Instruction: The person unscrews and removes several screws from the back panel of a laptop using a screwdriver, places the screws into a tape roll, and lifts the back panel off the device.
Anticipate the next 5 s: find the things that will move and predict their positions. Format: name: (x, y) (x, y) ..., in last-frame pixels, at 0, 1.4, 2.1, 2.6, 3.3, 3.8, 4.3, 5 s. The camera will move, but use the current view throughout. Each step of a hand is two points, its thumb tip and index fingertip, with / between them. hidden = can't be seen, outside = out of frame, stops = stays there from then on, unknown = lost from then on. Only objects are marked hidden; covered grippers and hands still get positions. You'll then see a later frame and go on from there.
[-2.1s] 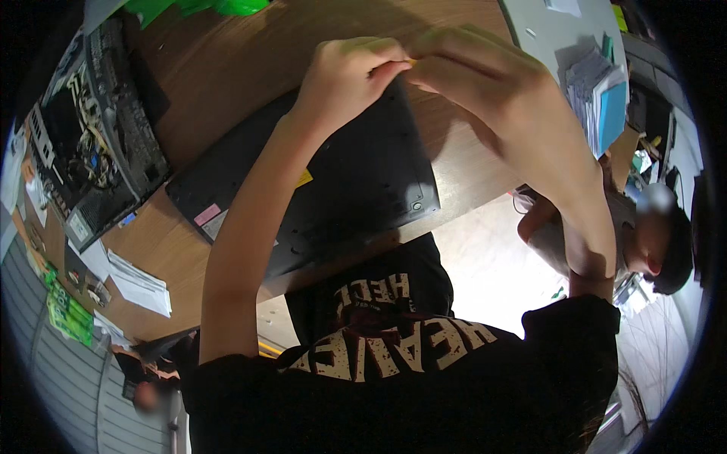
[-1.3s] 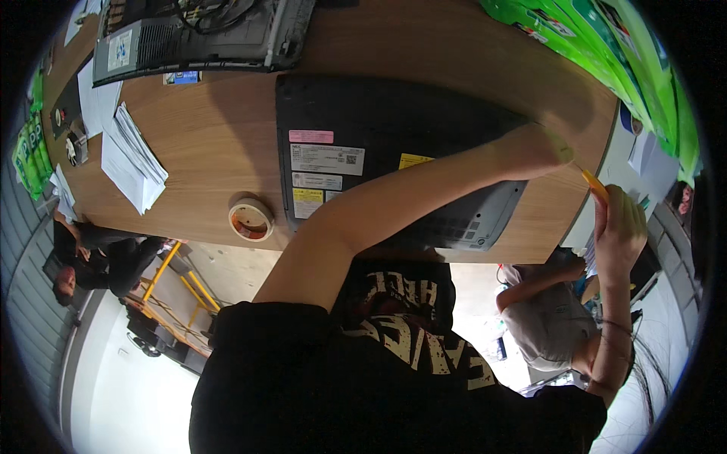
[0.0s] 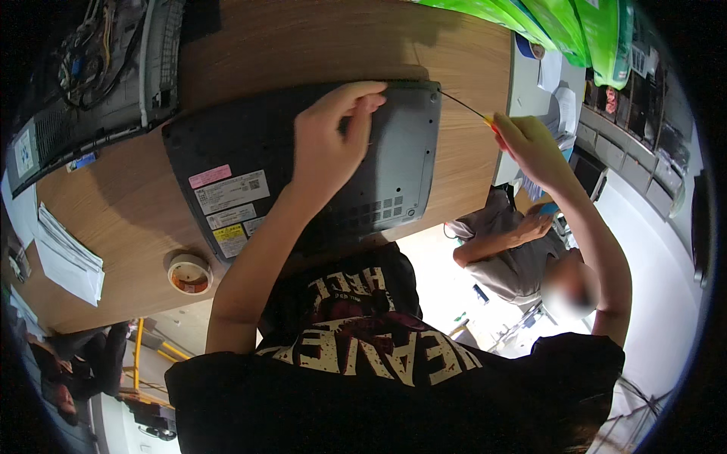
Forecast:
yellow and red screwdriver: (486, 120) (489, 101) (560, 215) hidden hidden (433, 251) (446, 206) (459, 235)
left hand: (374, 100)/(384, 87) (152, 208)/(155, 191) (245, 269)/(248, 269) (241, 284)/(243, 277) (227, 252)/(225, 244) (259, 302)/(260, 297) (260, 277)/(235, 267) (209, 288)/(164, 284)
right hand: (496, 117)/(506, 148) (494, 92)/(504, 104) (550, 204)/(552, 203) (394, 253)/(388, 253) (354, 223)/(350, 221) (423, 239)/(429, 236) (432, 200)/(431, 197) (462, 245)/(450, 226)

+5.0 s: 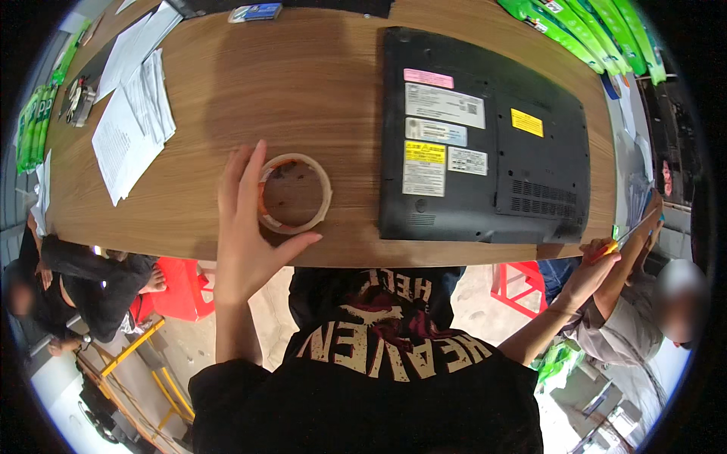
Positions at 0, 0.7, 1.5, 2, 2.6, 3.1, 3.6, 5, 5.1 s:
yellow and red screwdriver: (613, 245) (445, 164) (443, 152) (580, 253) (588, 273) (578, 270) (546, 281) (521, 28) (511, 18)
small black screw: hidden hidden (321, 145) (465, 212) (509, 208) (476, 152) (464, 137) (429, 25) (426, 22)
left hand: (313, 229)/(267, 147) (324, 202)/(302, 119) (296, 174)/(301, 140) (467, 225)/(472, 207) (503, 205)/(513, 219) (445, 146)/(501, 148) (440, 141)/(476, 128) (376, 99)/(392, 78) (379, 105)/(389, 79)
right hand: (618, 253)/(602, 240) (484, 168)/(477, 150) (474, 149)/(468, 143) (611, 276)/(597, 247) (615, 294)/(603, 269) (599, 307)/(602, 274) (548, 326)/(559, 301) (543, 23)/(541, 16) (528, 18)/(527, 10)

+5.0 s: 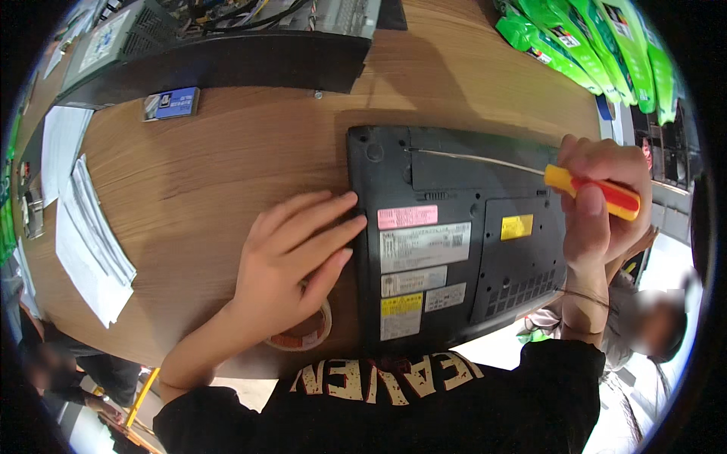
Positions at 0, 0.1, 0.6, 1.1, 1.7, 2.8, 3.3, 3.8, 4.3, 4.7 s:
yellow and red screwdriver: (550, 175) (541, 158) (521, 146) (502, 133) (500, 81) (487, 94) (513, 121) (491, 89) (480, 104) (476, 132)
small black screw: (408, 150) (403, 139) (396, 133) (391, 130) (402, 145) (437, 229) (442, 254) (422, 201) (423, 212) (421, 211)
left hand: (339, 254)/(356, 221) (345, 263)/(352, 217) (348, 277)/(354, 208) (338, 264)/(350, 211) (326, 218)/(339, 194) (455, 103)/(444, 73) (483, 112)/(478, 90) (484, 94)/(473, 74) (490, 108)/(491, 89) (491, 127)/(499, 120)
right hand: (585, 184)/(586, 157) (569, 173)/(571, 147) (554, 158)/(559, 134) (530, 133)/(538, 112) (457, 78)/(473, 81) (581, 82)/(583, 98) (588, 158)/(582, 79) (553, 74)/(568, 65) (554, 98)/(572, 84) (531, 118)/(562, 116)

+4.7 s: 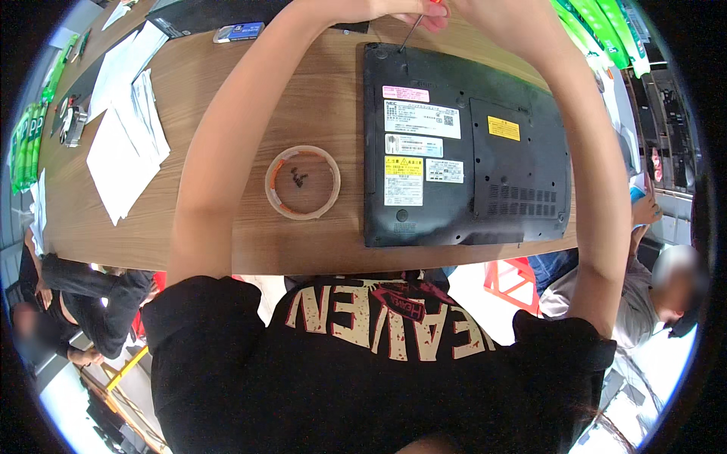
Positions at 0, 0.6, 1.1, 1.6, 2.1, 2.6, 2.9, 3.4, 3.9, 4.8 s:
yellow and red screwdriver: (425, 11) (488, 84) (358, 170) (361, 165) (448, 156) (472, 172) (480, 182) (498, 204) (518, 206) (474, 15)
small black screw: hidden hidden hidden (293, 165) (319, 166) (312, 186) (326, 196) (348, 201) (380, 199) (384, 44)
left hand: (436, 14)/(446, 17) (257, 124)/(267, 113) (259, 115)/(266, 106) (259, 115)/(265, 106) (297, 182)/(306, 150) (301, 193)/(306, 183) (313, 200)/(319, 192) (337, 206)/(346, 199) (366, 203)/(375, 193) (352, 105)/(368, 74)
right hand: outside (540, 75)/(501, 49) (374, 169)/(387, 146) (378, 161)/(388, 143) (489, 150)/(464, 132) (518, 171)/(485, 148) (526, 180)/(497, 158) (546, 202)/(526, 177) (559, 208)/(544, 188) outside

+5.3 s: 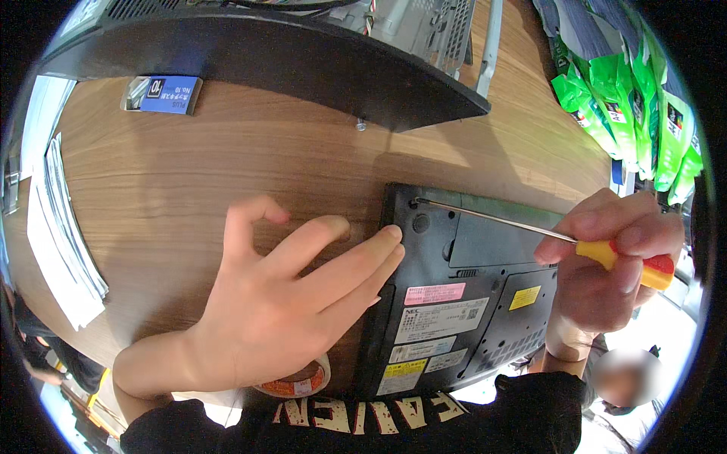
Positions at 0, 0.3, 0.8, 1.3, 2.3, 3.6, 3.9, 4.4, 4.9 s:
yellow and red screwdriver: (582, 246) (571, 256) (546, 261) (547, 274) (537, 209) (467, 248) (482, 259) (497, 241) (481, 279)
small black screw: (415, 201) (417, 206) (411, 209) (405, 216) hidden hidden hidden hidden hidden
left hand: (345, 297)/(383, 252) (343, 295)/(382, 255) (342, 292)/(382, 253) (347, 288)/(381, 252) (578, 302)/(587, 121) (603, 108)/(633, 78) (571, 190)/(566, 152) (565, 147)/(532, 134) (560, 191)/(557, 155)
right hand: (629, 268)/(627, 239) (613, 287)/(617, 248) (579, 300)/(613, 249) (544, 302)/(592, 271) (601, 143)/(638, 152) unknown

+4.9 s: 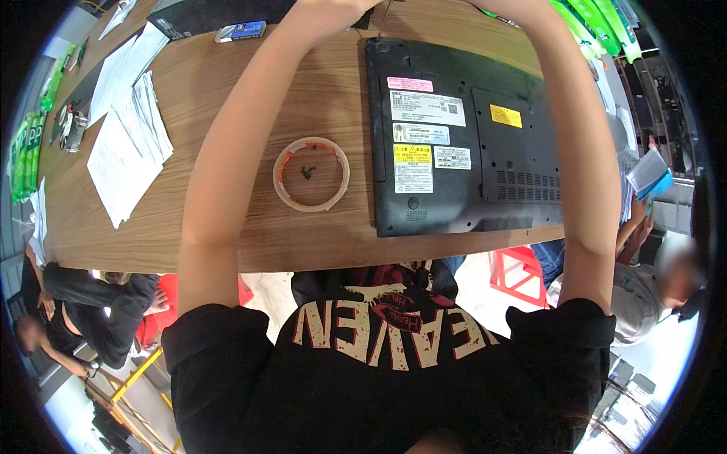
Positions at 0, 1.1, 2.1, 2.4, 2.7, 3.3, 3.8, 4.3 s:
black NEC laptop: (477, 132) (477, 132) (477, 132) (477, 132) (461, 121) (468, 118) (513, 133) (520, 149)
yellow and red screwdriver: (386, 11) (385, 14) outside (614, 59) (567, 115) (575, 114) (613, 152) (624, 171)
left hand: outside outside (328, 4)/outside (311, 55)/(319, 47) (334, 37)/(325, 49) (347, 38)/(352, 44) (375, 7)/outside (351, 37)/outside
right hand: outside outside outside (600, 14)/(596, 23) (557, 100)/(557, 117) (563, 99)/(561, 114) (611, 135)/(607, 148) (619, 156)/(612, 160)

